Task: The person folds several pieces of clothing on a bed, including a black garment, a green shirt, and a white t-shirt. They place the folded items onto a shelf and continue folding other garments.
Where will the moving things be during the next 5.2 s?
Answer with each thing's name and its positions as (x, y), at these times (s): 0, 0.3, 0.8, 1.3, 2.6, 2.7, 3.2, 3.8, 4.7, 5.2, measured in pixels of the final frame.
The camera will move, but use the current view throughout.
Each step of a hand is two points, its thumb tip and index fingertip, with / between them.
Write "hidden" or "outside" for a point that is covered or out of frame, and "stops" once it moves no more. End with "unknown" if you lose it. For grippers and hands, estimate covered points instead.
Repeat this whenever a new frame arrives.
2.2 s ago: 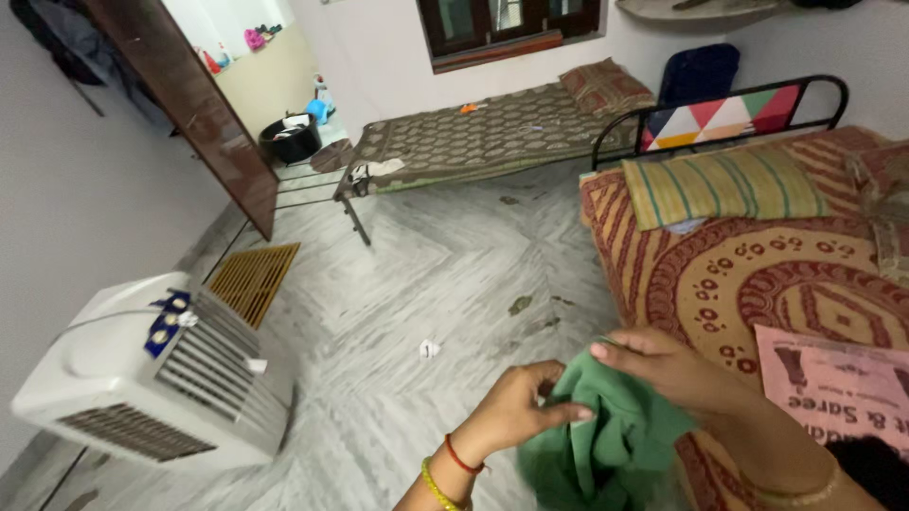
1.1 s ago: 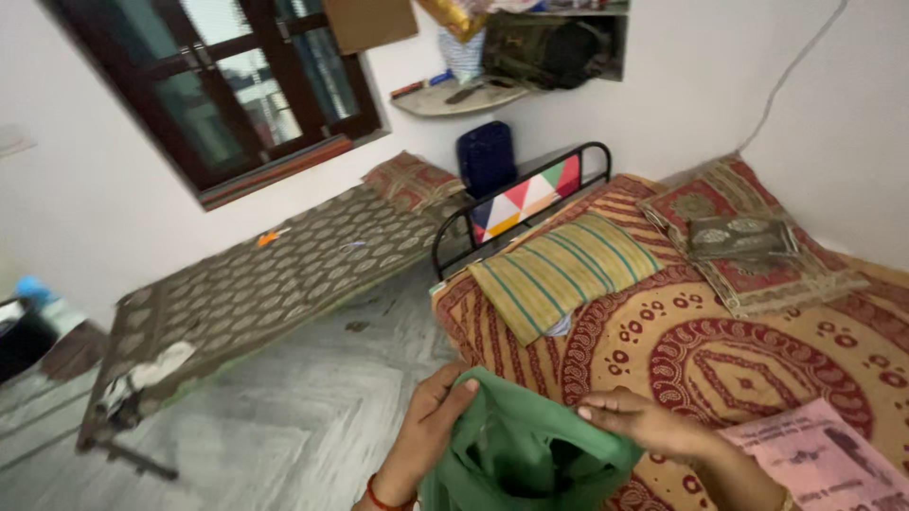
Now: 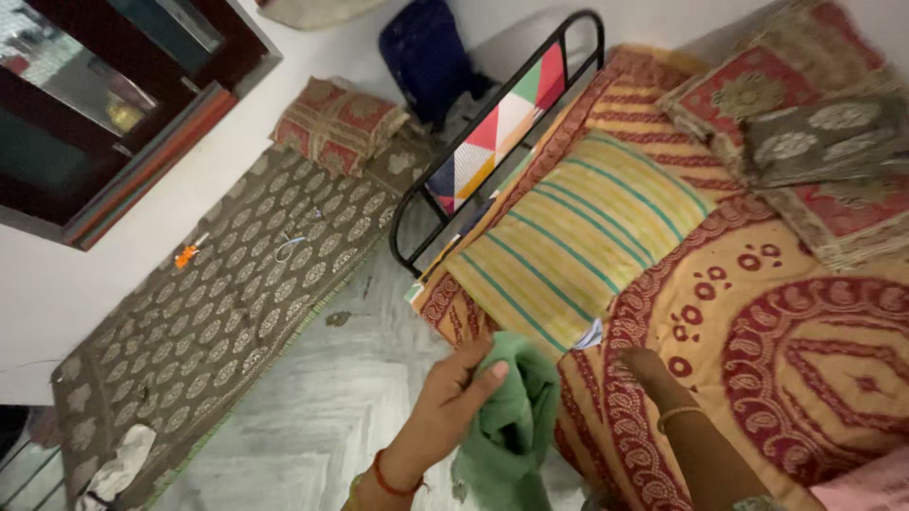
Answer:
green garment: (508, 419) (541, 338) (563, 346) (537, 351) hidden hidden hidden hidden hidden hidden
pale lavender-white t-shirt: (589, 335) (589, 335) (626, 336) (681, 337) hidden hidden hidden hidden hidden hidden
left hand: (500, 367)/(510, 357) (514, 318)/(521, 314) (530, 320)/(536, 320) (513, 302)/(521, 292) unknown
right hand: (614, 347)/(607, 349) (595, 328)/(594, 327) (596, 311)/(598, 311) (688, 304)/(686, 303) unknown

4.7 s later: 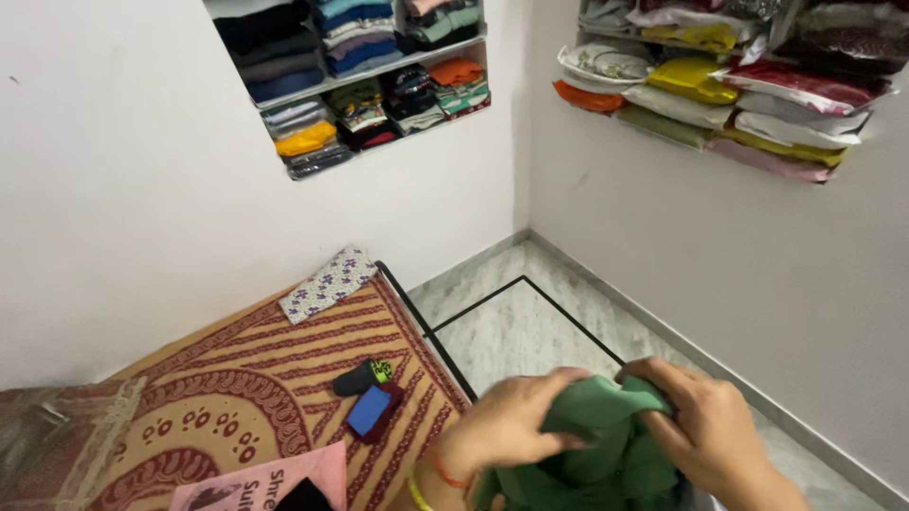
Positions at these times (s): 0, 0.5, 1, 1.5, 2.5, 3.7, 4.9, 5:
green garment: (596, 447) (671, 384) (596, 300) (503, 243) (347, 267) (352, 325) stops
pale lavender-white t-shirt: (699, 501) (767, 378) (673, 244) (571, 188) (379, 164) (288, 227) (283, 235) (283, 244)
left hand: (573, 441)/(578, 382) (655, 386)/(647, 374) (575, 266)/(566, 268) (463, 199)/(458, 200) (284, 214)/(275, 220) (262, 251)/(259, 251) (276, 212)/(257, 224) (278, 225)/(255, 235)
right hand: (638, 412)/(627, 371) (715, 307)/(700, 278) (634, 206)/(621, 185) (535, 155)/(527, 154) (330, 163)/(320, 160) (275, 220)/(250, 220) (295, 242)/(285, 251) (288, 250)/(281, 260)

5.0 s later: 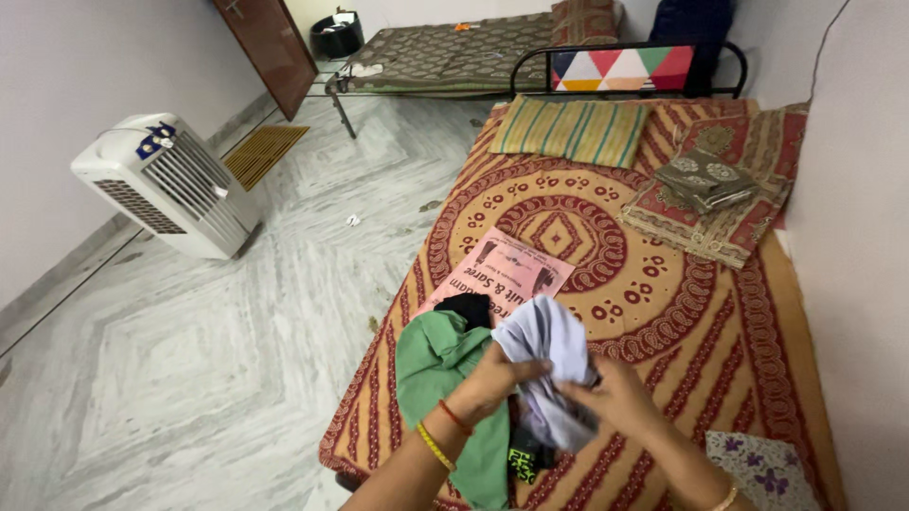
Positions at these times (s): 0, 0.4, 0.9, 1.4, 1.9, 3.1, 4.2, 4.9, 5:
pale lavender-white t-shirt: (550, 369) (566, 359) (513, 402) (506, 399) (530, 446) (568, 489) (580, 465) (516, 447) (504, 442)
left hand: (546, 361)/(545, 319) (485, 332)/(494, 326) (434, 323)/(446, 317) (424, 332)/(414, 322) (486, 379)/(496, 377) outside outside/(521, 490) (500, 375)/(510, 371) (496, 369)/(505, 364)
right hand: (566, 386)/(565, 371) (676, 329)/(656, 324) (613, 422)/(630, 404) (609, 374)/(584, 380) (574, 377)/(556, 372) (577, 382)/(559, 412) (608, 379)/(603, 394) (527, 432)/(527, 400) (530, 445)/(525, 415)

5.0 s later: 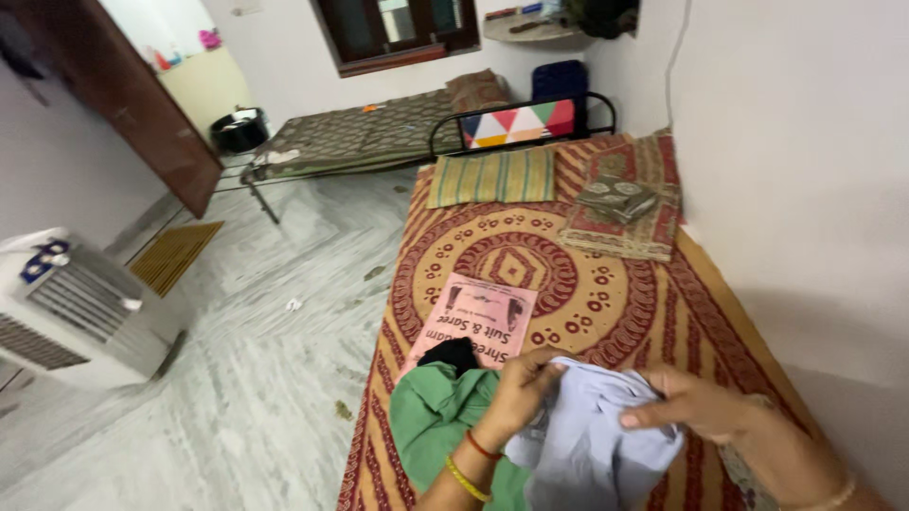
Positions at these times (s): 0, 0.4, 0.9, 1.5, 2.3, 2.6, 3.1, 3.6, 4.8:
pale lavender-white t-shirt: (596, 433) (592, 426) (594, 430) (551, 381) (552, 335) (518, 379) (599, 402) (584, 405) (743, 398)
left hand: (564, 366)/(569, 361) (561, 360)/(560, 355) (551, 363)/(554, 376) (548, 297)/(539, 307) (401, 280)/(415, 280) (392, 294)/(406, 296) (495, 358)/(484, 338) (476, 351)/(476, 342) (622, 423)/(621, 424)
right hand: (628, 422)/(604, 402) (616, 369)/(591, 395) (590, 376)/(574, 378) (612, 421)/(603, 392) (707, 311)/(716, 269) (669, 369)/(665, 357) (676, 338)/(673, 336) (721, 366)/(718, 363) (756, 295)/(760, 289)

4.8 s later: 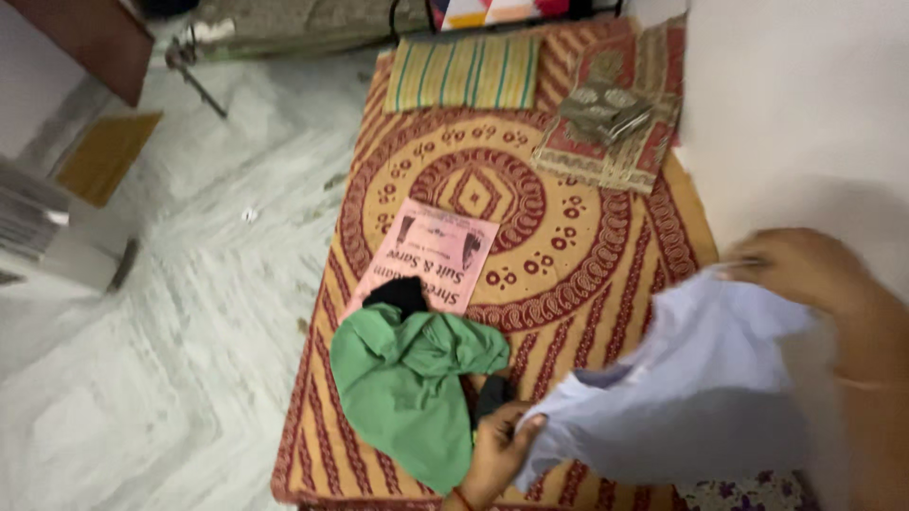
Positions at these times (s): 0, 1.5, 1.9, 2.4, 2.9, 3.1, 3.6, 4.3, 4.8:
pale lavender-white t-shirt: (682, 390) (574, 414) (590, 417) (601, 351) (592, 343) stops
black garment with neon green print: (493, 397) (493, 397) (493, 397) (493, 397) (506, 406) (500, 408) (492, 401) (552, 388) (696, 394)
left hand: (540, 421)/(540, 418) (526, 334)/(514, 318) (531, 325)/(520, 319) (513, 300)/(500, 283) (522, 385)/(506, 347) (506, 397)/(496, 359) (504, 394)/(467, 362) (551, 382)/(539, 353) (745, 395)/(714, 361)
right hand: (726, 279)/(734, 267) (642, 390)/(646, 372) (669, 368)/(667, 365) (658, 297)/(659, 290) (651, 366)/(645, 340) (658, 375)/(648, 348) (657, 373)/(651, 348) (595, 375)/(589, 358) (740, 414)/(748, 374)

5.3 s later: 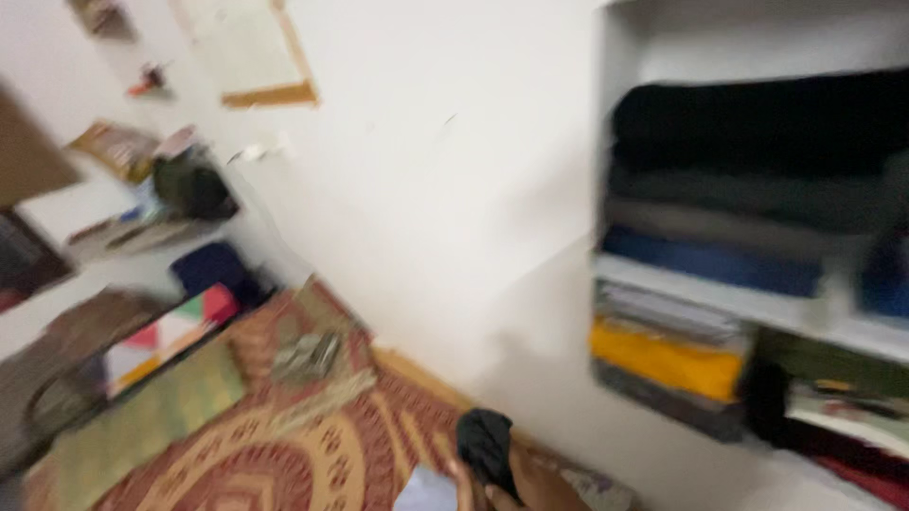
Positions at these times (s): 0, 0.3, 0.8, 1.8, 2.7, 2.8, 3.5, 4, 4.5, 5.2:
black garment with neon green print: (487, 451) (654, 448) outside outside outside outside outside outside outside hidden
left hand: (506, 441)/(491, 428) (634, 451)/(605, 399) outside outside outside outside outside outside outside outside/(575, 480)
right hand: (491, 487)/(505, 426) (643, 463)/(644, 411) outside unknown

